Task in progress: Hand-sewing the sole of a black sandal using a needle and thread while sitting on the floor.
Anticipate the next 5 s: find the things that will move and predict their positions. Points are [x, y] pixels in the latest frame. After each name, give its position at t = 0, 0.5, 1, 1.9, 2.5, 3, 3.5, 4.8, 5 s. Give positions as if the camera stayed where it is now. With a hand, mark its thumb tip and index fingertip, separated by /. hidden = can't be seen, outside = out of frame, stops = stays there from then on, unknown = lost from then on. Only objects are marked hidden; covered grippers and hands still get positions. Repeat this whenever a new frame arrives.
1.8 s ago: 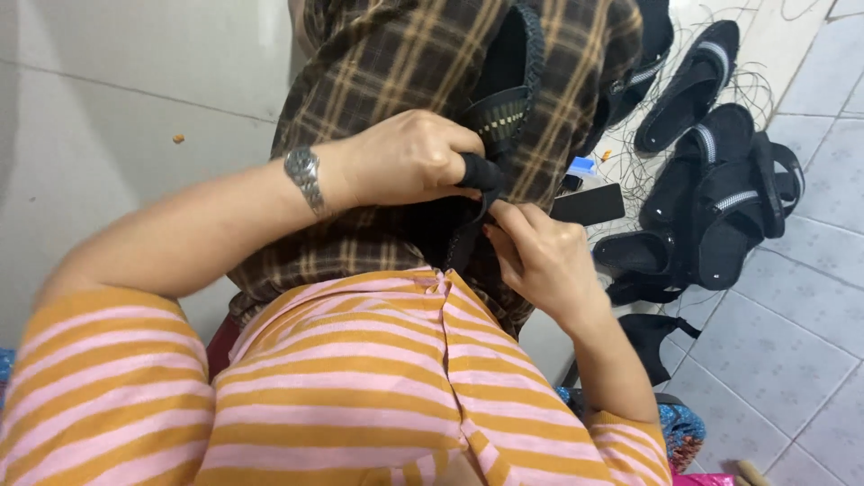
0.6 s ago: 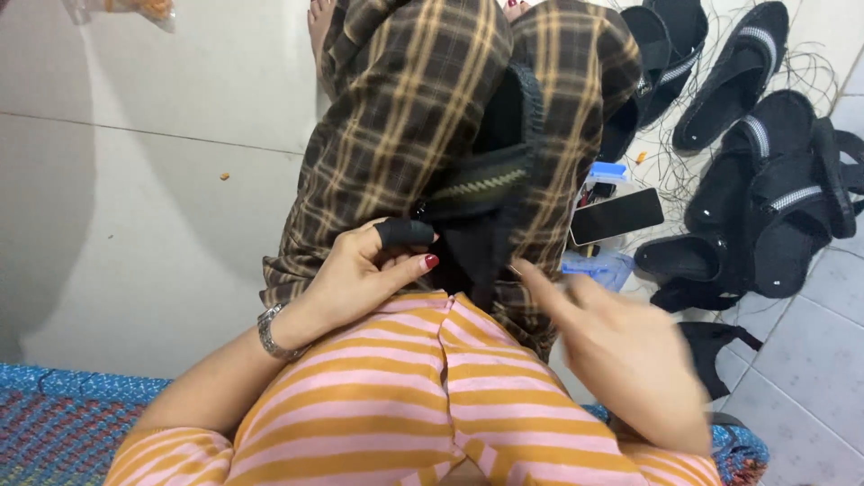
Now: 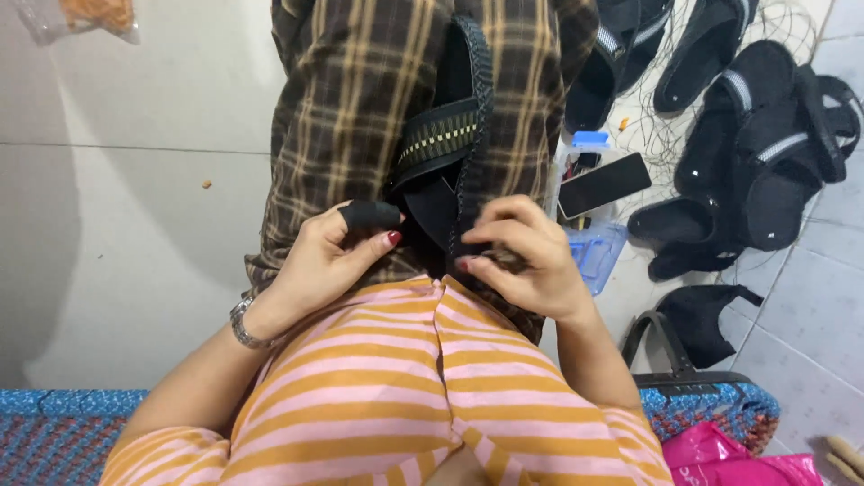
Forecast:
black cross-strap sandal with gold trim: [443, 149] [443, 149] [443, 149] [443, 149] [443, 149] [457, 143] [464, 129] [442, 145] [451, 142]
sewing awl needle: [497, 254] [482, 244] [826, 293] [531, 209] [491, 227] [500, 231] [496, 224] [576, 240] [532, 257]
black sewing thread: hidden hidden [368, 208] [474, 214] [444, 186] [253, 156] [253, 156] [372, 212] [389, 221]
left hand: [391, 240]/[397, 222] [390, 237]/[395, 221] [307, 222]/[306, 182] [396, 264]/[352, 277] [285, 152]/[263, 130] [428, 211]/[430, 208] [455, 182]/[429, 208] [403, 234]/[408, 216] [365, 225]/[362, 197]
right hand: [467, 268]/[472, 255] [513, 221]/[500, 223] [794, 220]/[831, 216] [494, 207]/[495, 214] [518, 248]/[485, 206] [525, 259]/[485, 207] [515, 239]/[484, 212] [582, 286]/[552, 232] [542, 274]/[534, 259]

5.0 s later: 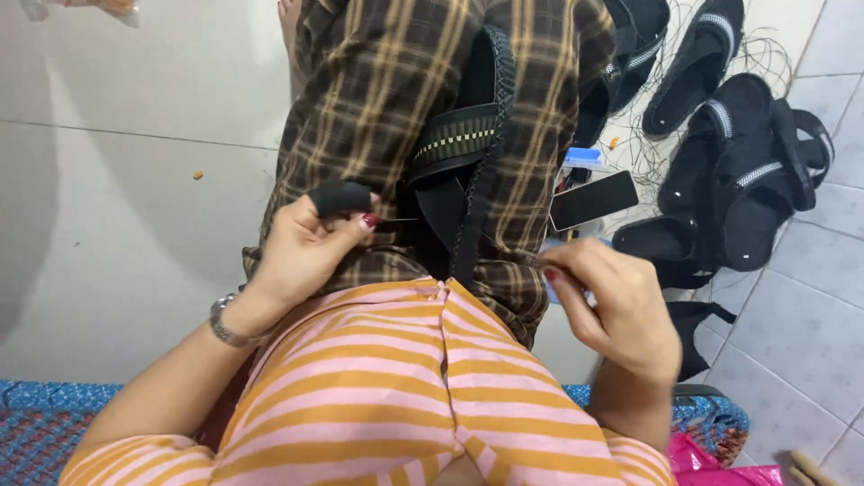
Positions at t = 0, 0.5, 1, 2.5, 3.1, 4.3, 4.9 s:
black cross-strap sandal with gold trim: [462, 149] [462, 149] [462, 149] [462, 149] [467, 143] [490, 134] [494, 122]
sewing awl needle: [537, 261] [524, 272] [796, 286] [509, 226] [496, 224] [509, 217] [513, 212]
black sewing thread: [400, 220] [417, 228] [264, 181] [415, 207] [269, 181] [247, 147] [223, 164]
left hand: [373, 224]/[371, 197] [394, 237]/[398, 213] [235, 185]/[229, 170] [337, 169]/[333, 144] [449, 199]/[429, 198] [468, 169]/[452, 187] [477, 191]/[458, 181]
right hand: [546, 278]/[540, 263] [527, 274]/[520, 254] [800, 281]/[840, 267] [530, 253]/[506, 212] [523, 240]/[484, 212] [528, 236]/[502, 206] [522, 224]/[507, 203]

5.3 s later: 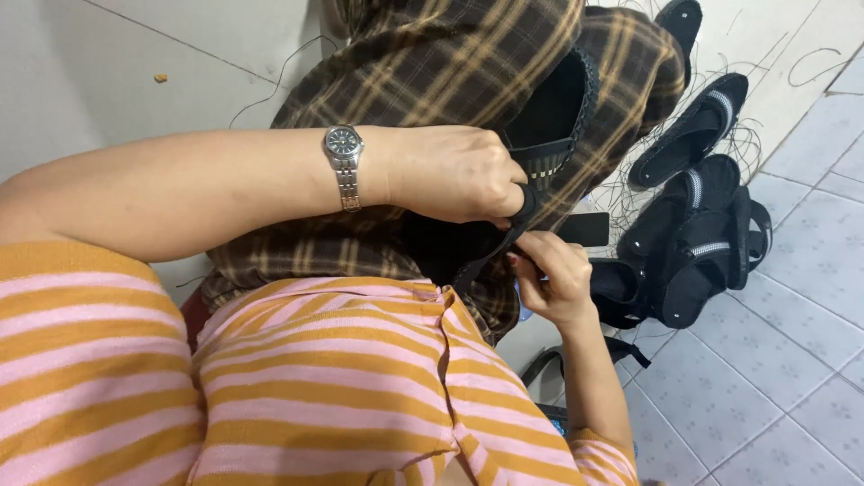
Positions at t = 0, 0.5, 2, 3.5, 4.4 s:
black cross-strap sandal with gold trim: [540, 157] [524, 153] [514, 163] [553, 153] [553, 148]
sewing awl needle: [518, 251] [509, 242] [520, 247] [540, 249] [534, 245]
black sewing thread: [275, 86] [277, 114] [293, 137] [253, 121] [237, 119]
left hand: [503, 223]/[488, 202] [498, 219]/[474, 197] [510, 257]/[497, 212] [541, 216]/[506, 204] [523, 225]/[508, 201]
right hand: [515, 249]/[509, 232] [508, 243]/[508, 228] [534, 283]/[532, 226] [552, 255]/[532, 227] [534, 243]/[524, 227]

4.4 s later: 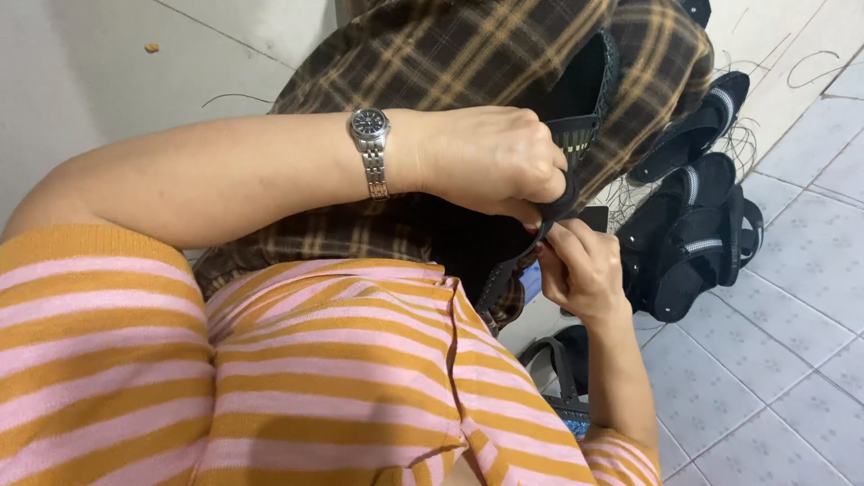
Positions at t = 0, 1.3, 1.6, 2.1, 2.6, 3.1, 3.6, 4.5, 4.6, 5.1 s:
black cross-strap sandal with gold trim: [567, 140] [564, 155] [559, 128] [631, 145] [667, 249] [633, 200] [567, 116] [532, 136] [530, 135] [546, 127]
sewing awl needle: [543, 240] [595, 230] [590, 214] [627, 237] [640, 306] [639, 285] [570, 201] [529, 213] [525, 207] [535, 211]
black sewing thread: [238, 97] [317, 132] [317, 132] hidden hidden hidden hidden [306, 81] [305, 78] [339, 61]
left hand: [533, 219]/[519, 194] [502, 282]/[494, 212] [463, 252]/[464, 179] [514, 261]/[516, 196] [552, 313]/[553, 266] [469, 306]/[484, 252] [457, 167]/[457, 151] [438, 202]/[438, 183] [454, 208]/[456, 191] [471, 213]/[476, 192]
right hand: [542, 238]/[533, 221] [583, 215]/[576, 211] [585, 216]/[578, 213] [610, 229]/[603, 226] [637, 292]/[638, 286] [629, 272]/[634, 259] [578, 213]/[576, 187] [546, 230]/[541, 213] [546, 224]/[538, 206] [547, 235]/[532, 200]

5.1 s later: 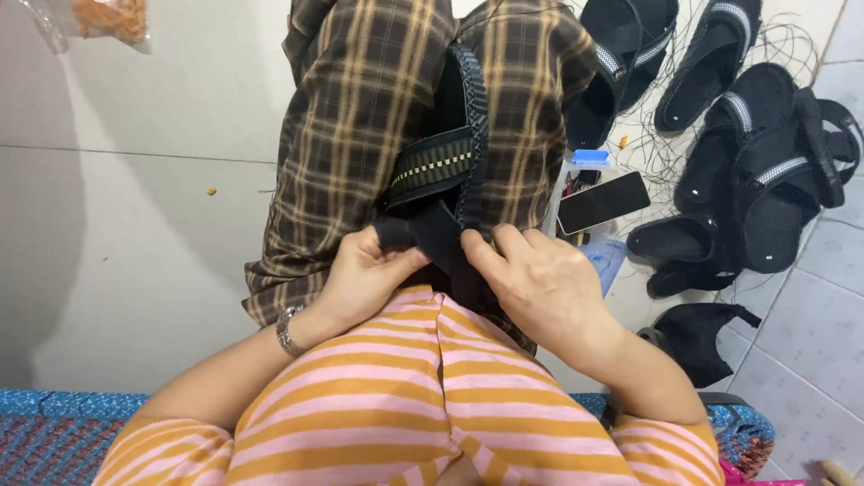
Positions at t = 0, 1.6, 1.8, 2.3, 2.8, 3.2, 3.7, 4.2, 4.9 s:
black cross-strap sandal with gold trim: [443, 170] [465, 171] [465, 171] [465, 171] [465, 171] [465, 171] [465, 171] [469, 172] [464, 179]
sewing awl needle: [481, 238] [493, 262] [508, 262] [543, 263] [577, 230] [566, 219] [503, 245] [500, 250] [489, 244]
black sewing thread: [267, 192] [401, 239] [252, 226] [396, 224] [522, 236] [500, 236] hidden hidden hidden
left hand: [434, 256]/[435, 236] [380, 247]/[371, 225] [219, 209]/[207, 186] [374, 287]/[384, 266] [408, 276]/[401, 220] [342, 315]/[316, 327] [410, 248]/[429, 192] [459, 271]/[461, 163] [453, 266]/[469, 173]
right hand: [503, 254]/[471, 230] [527, 235]/[521, 232] unknown

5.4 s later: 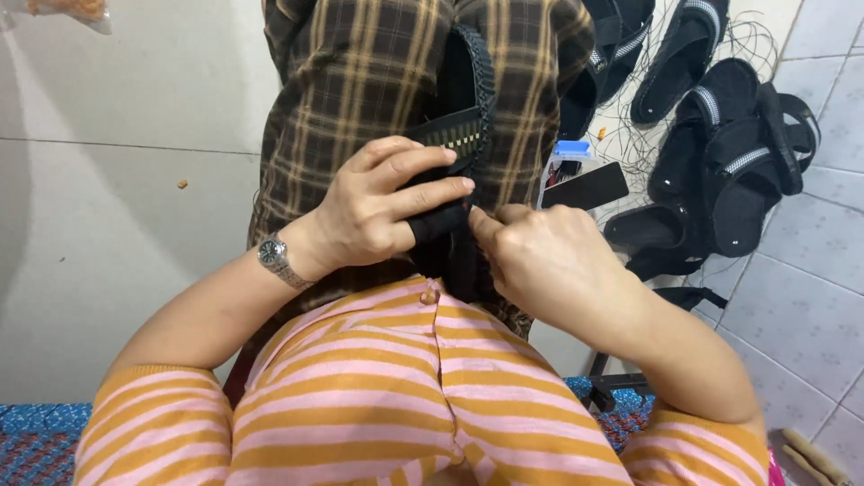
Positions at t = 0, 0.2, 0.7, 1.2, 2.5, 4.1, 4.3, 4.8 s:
sewing awl needle: [475, 221] [473, 220] [470, 213] [617, 236] [487, 229] [654, 222] [524, 244] [501, 246]
black sewing thread: hidden hidden [244, 169] [443, 196] hidden hidden hidden hidden
left hand: [450, 206]/[443, 212] [425, 217]/[428, 187] [399, 254]/[413, 241] [400, 242]/[403, 227] [401, 243]/[407, 229] [387, 258]/[389, 230] [376, 294]/[413, 273] [369, 292]/[340, 314]
right hand: [498, 247]/[485, 214] [499, 244]/[487, 208] [502, 235]/[495, 220] [617, 274]/[596, 230] [522, 265]/[496, 209] [632, 217]/[648, 191] [500, 245]/[500, 223] [478, 221]/[477, 230]

